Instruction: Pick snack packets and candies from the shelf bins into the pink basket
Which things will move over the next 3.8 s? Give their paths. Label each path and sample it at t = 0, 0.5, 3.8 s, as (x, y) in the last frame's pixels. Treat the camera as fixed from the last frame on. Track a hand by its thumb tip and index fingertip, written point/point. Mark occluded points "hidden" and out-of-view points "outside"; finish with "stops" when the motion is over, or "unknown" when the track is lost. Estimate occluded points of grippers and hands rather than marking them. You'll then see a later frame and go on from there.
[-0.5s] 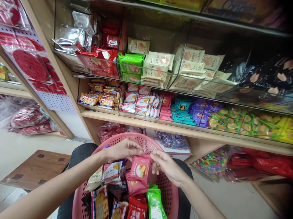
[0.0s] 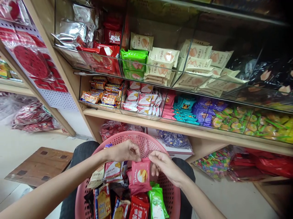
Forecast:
pink snack packet: (141, 173) (137, 171) (131, 181)
left hand: (143, 162)/(140, 162) (133, 160)/(131, 161) (148, 161)/(148, 157)
right hand: (149, 155)/(150, 161) (145, 158)/(145, 161) (149, 148)/(142, 151)

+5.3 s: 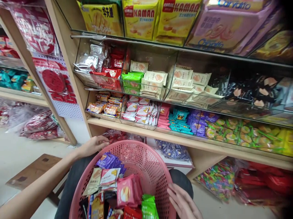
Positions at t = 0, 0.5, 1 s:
pink perforated plastic basket: (125, 189) (124, 199) (124, 204)
left hand: (110, 143)/(111, 143) (94, 182)/(96, 155) outside/(112, 205)

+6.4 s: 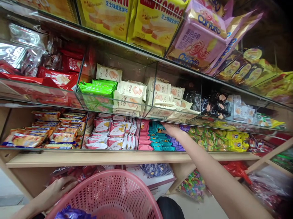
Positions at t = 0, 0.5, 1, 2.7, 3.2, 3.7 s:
pink perforated plastic basket: (110, 204) (109, 204) (109, 199) (109, 196) (110, 194) (110, 194)
right hand: (163, 131)/(158, 122) (163, 131)/(158, 122) (157, 132)/(155, 124) (157, 133)/(155, 125) (158, 131)/(155, 125) (160, 133)/(152, 123)

